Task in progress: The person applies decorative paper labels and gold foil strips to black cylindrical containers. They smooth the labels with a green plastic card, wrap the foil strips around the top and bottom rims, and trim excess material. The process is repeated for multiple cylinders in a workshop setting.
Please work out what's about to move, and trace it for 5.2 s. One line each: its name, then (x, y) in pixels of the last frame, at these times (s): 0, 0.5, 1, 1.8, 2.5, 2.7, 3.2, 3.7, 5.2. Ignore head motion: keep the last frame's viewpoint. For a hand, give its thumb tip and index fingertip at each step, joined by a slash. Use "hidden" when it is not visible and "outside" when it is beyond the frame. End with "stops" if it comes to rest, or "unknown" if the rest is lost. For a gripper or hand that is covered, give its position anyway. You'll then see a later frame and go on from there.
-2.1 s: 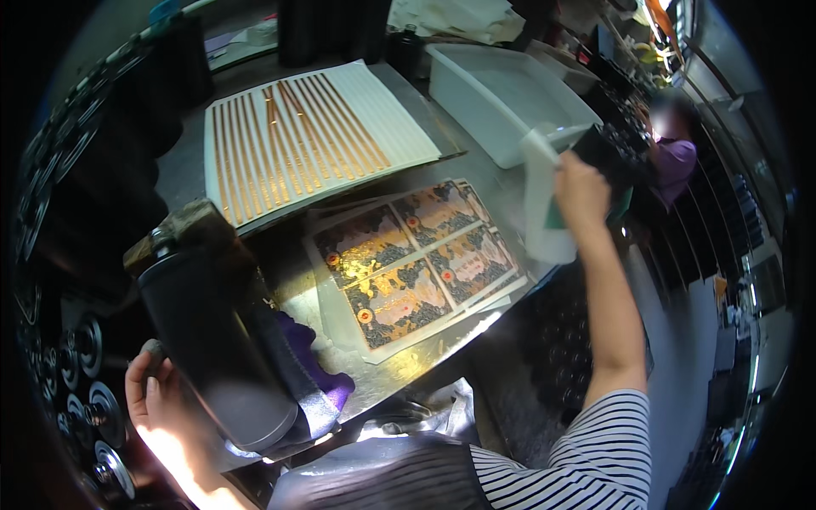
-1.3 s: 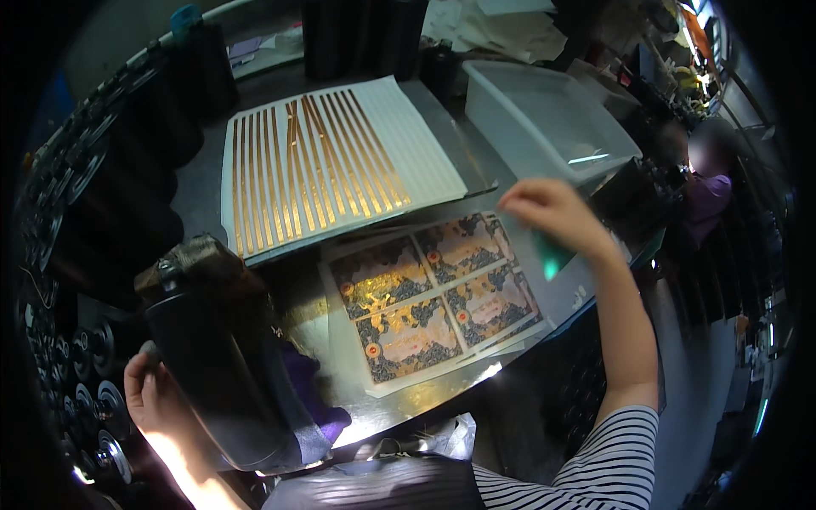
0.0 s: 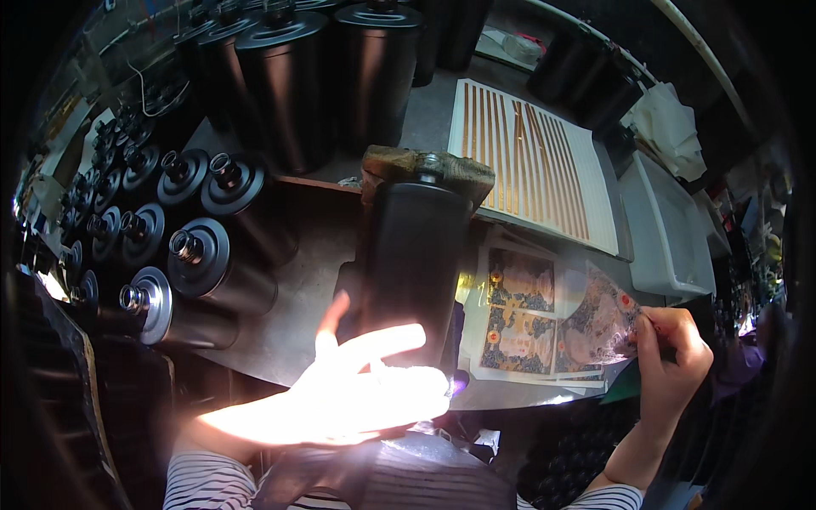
ornate decorative label: (599, 321) (413, 354) (411, 291) (421, 280) (412, 293) (413, 292) (415, 291) (415, 293) (419, 298)
green plastic card: (625, 382) (534, 370) (501, 313) (470, 425) (467, 377) (453, 371) (465, 363) (462, 366) (473, 372)
left hand: (411, 411)/(437, 393) (316, 296)/(386, 273) (385, 217)/(372, 235) (360, 351)/(352, 351) (357, 303)/(347, 222) (385, 288)/(378, 204) (383, 280)/(371, 202) (379, 278)/(378, 204) (373, 345)/(372, 210)
right hand: (639, 320)/(644, 314) (485, 270)/(484, 275) (467, 227)/(474, 232) (442, 365)/(445, 362) (467, 311)/(510, 236) (433, 329)/(487, 225) (451, 325)/(476, 222) (441, 333)/(479, 223) (434, 364)/(474, 227)

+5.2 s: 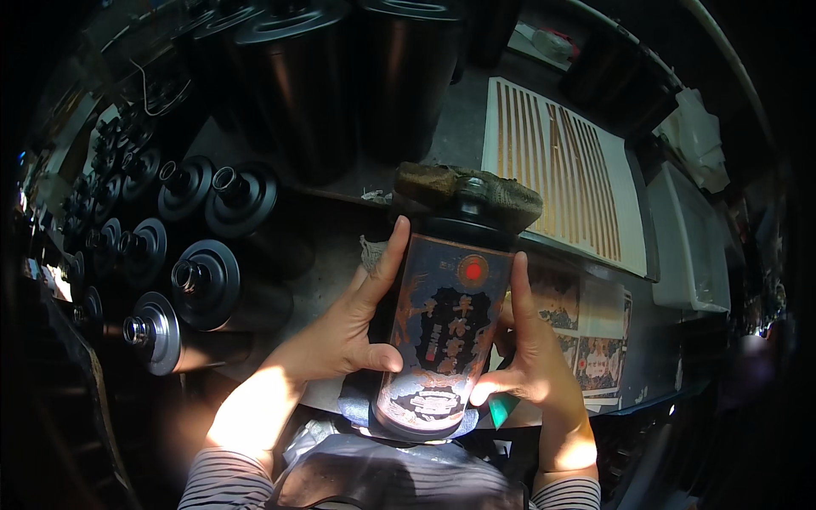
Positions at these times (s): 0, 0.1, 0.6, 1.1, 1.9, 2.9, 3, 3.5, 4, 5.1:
black cylindrical bottle: (449, 324) (444, 326) (444, 322) (426, 332) (420, 325) (365, 316) (367, 318) (370, 314) (373, 318) (372, 325)
ornate decorative label: (449, 331) (445, 332) (454, 333) (435, 345) (422, 338) (362, 326) (362, 332) (367, 322) (372, 325) (368, 341)
green plastic card: (500, 408) (502, 412) (598, 312) (438, 181) (438, 318) (349, 364) (408, 218) (345, 425) (367, 452) (351, 477)
left hand: (400, 387)/(398, 230) (387, 405)/(402, 247) (416, 429)/(392, 305) (361, 385)/(365, 318) (332, 381)/(337, 328) (345, 416)/(307, 320) (347, 416)/(314, 318) (347, 412)/(318, 322) (342, 409)/(335, 328) (352, 401)/(320, 317)
right hand: (460, 397)/(509, 254) (465, 397)/(512, 254) (622, 280)/(610, 264) (446, 197)/(412, 148) (456, 334)/(445, 318) (383, 381)/(363, 347) (426, 259)/(428, 217) (376, 416)/(363, 406) (383, 471)/(359, 455) (408, 445)/(396, 425)

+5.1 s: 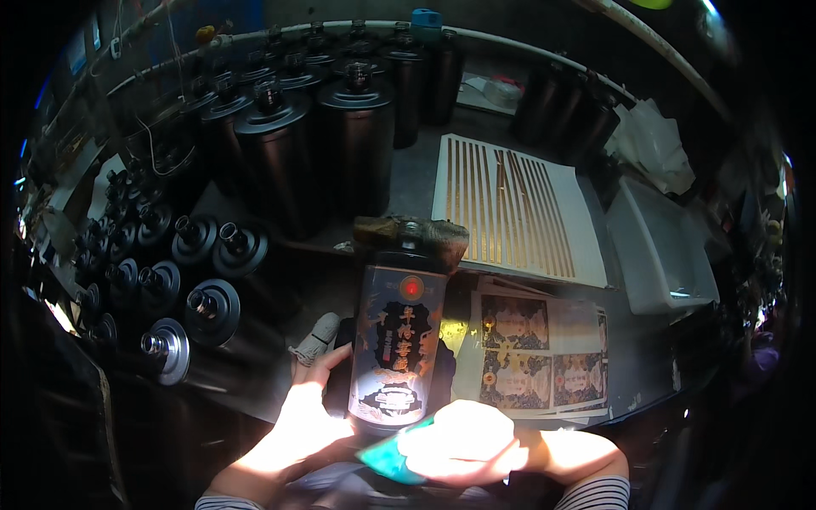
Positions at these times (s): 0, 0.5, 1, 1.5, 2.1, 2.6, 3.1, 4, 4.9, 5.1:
black cylindrical bottle: (396, 338) (399, 342) (394, 342) (403, 328) (403, 328) (403, 328) (403, 328) (403, 328) (385, 324) (380, 325)
ornate decorative label: (398, 344) (407, 344) (418, 322) (427, 329) (427, 329) (427, 329) (427, 329) (427, 329) (413, 316) (409, 318)
green plastic card: (395, 456) (436, 355) (429, 369) (527, 341) (587, 317) (591, 356) (592, 425) (496, 318) (490, 317) (486, 316)
gold foil strip: (561, 219) (561, 219) (561, 219) (561, 219) (569, 216) (608, 305) (531, 414) (405, 257) (402, 258) (393, 260)
left hand: (381, 411)/(350, 342) (369, 396)/(351, 336) (370, 407)/(352, 344) (299, 382)/(302, 339) (313, 321)/(309, 282) (582, 365)/(569, 367) (496, 382)/(506, 412) (379, 268)/(366, 271) (376, 247)/(373, 222) (380, 246)/(376, 226)
right hand: (438, 422)/(428, 402) (453, 360)/(464, 325) (454, 369)/(454, 342) (382, 509)/(365, 490) (571, 284)/(577, 266) (581, 384)/(589, 379) (543, 392)/(542, 388) (450, 273)/(459, 274) (446, 279)/(465, 277) (446, 278)/(466, 275)

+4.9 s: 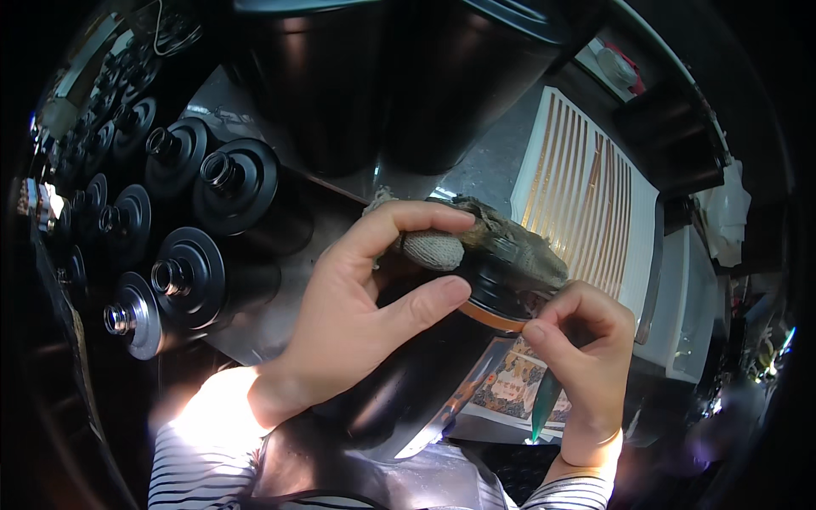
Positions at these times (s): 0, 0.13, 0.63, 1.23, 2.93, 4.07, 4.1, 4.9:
black cylindrical bottle: (427, 370) (420, 368) (442, 337) (437, 332) (437, 336) (448, 357) stops
ornate decorative label: (469, 386) (463, 386) (492, 362) hidden (433, 306) (405, 387) (405, 387) hidden
gold foil strip: (491, 319) (481, 318) (497, 318) (464, 298) (486, 299) (503, 311) (511, 313) (515, 315)
left hand: (456, 276)/(456, 217) (463, 282)/(459, 227) (460, 393)/(468, 306) (457, 377)/(510, 343) (477, 399)/(535, 338) (451, 399)/(467, 286) (445, 394)/(477, 300) (439, 382)/(487, 305)
right hand: (518, 328)/(538, 331) (519, 328)/(541, 332) (519, 324)/(538, 330) (561, 296)/(538, 324) (566, 314)/(549, 321) (542, 325)/(544, 323) stops

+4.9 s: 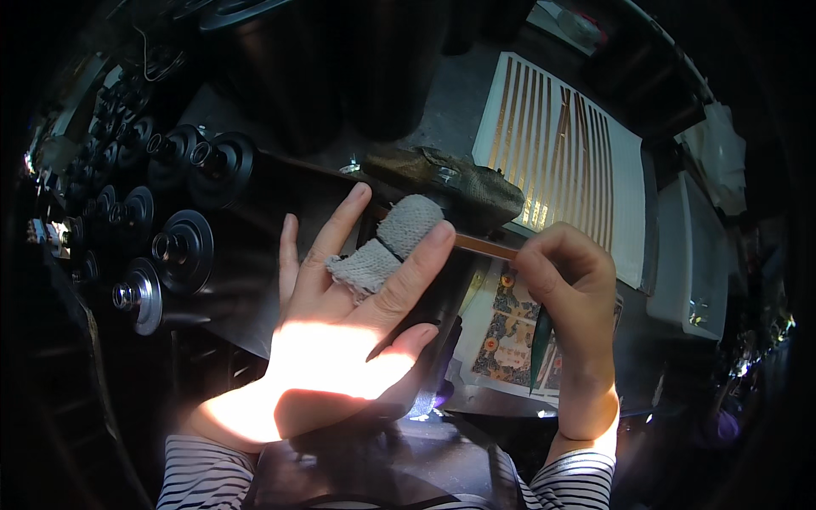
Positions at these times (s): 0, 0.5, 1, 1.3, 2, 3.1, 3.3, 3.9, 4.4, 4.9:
black cylindrical bottle: (418, 306) (414, 299) (410, 299) (417, 296) (397, 312) (400, 313) (388, 295) (399, 315) (401, 293) (385, 301)
green plastic card: (539, 347) (527, 343) (522, 346) (495, 366) hidden (522, 282) (522, 283) (521, 285) (329, 251) (577, 355)
gold foil strip: (474, 245) (436, 227) (422, 235) (455, 232) (429, 251) (435, 211) (421, 204) (409, 219) (434, 208) (385, 205)
left hand: (415, 329)/(440, 234) (441, 345)/(371, 200) (409, 313)/(480, 266) (441, 335)/(448, 217) (422, 241)/(417, 224) (394, 285)/(408, 210) (369, 259)/(369, 223) (393, 292)/(481, 254) (395, 285)/(393, 234) (455, 320)/(500, 269)
right hand: (516, 257)/(518, 262) (505, 252)/(502, 257) (501, 251)/(499, 253) (486, 283)/(478, 251) (474, 317)/(463, 242) (505, 291)/(528, 266) (369, 276)/(355, 219) (535, 272)/(559, 247) (382, 306)/(370, 271) (599, 298)/(588, 304)

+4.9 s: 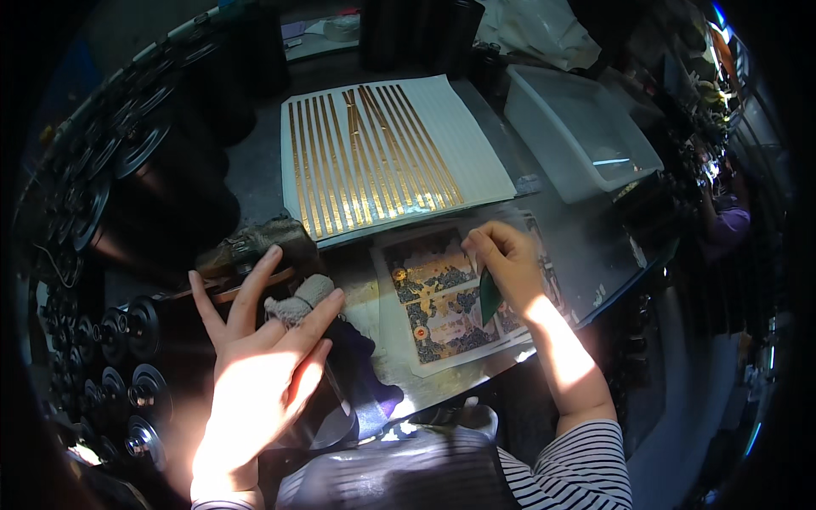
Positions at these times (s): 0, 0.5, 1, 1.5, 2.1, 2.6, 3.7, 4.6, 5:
black cylindrical bottle: (281, 357) (280, 338) (280, 358) (280, 358) (280, 358) (280, 365) (299, 349) (282, 353) (284, 353)
ornate decorative label: hidden (296, 321) (304, 363) (304, 363) hidden hidden hidden (293, 362) (294, 363)
green plastic card: (488, 296) (483, 375) (466, 477) (400, 470) (395, 466) (401, 463) (405, 453) (401, 457) (409, 448)
gold foil strip: (236, 292) (252, 287) (239, 266) (239, 266) (239, 266) (240, 267) (244, 273) (240, 266) (239, 275)
gold foil strip: (432, 140) (461, 198) (404, 445) (341, 432) (345, 430) (346, 426) (350, 424) (326, 433) (339, 430)
left hand: (314, 343)/(315, 288) (354, 419)/(339, 370) (386, 462)/(382, 446) (308, 447)/(299, 447) (306, 438)/(292, 431) (304, 431)/(254, 381) (324, 443)/(312, 426) (308, 439)/(276, 411) (367, 436)/(370, 424)
right hand: (469, 237)/(468, 248) (496, 262)/(503, 261) (403, 449)/(383, 417) (357, 436)/(359, 429) (354, 427)/(367, 421) (359, 423)/(374, 418) (359, 418)/(380, 409) (348, 430)/(357, 423) (362, 403)/(360, 407)

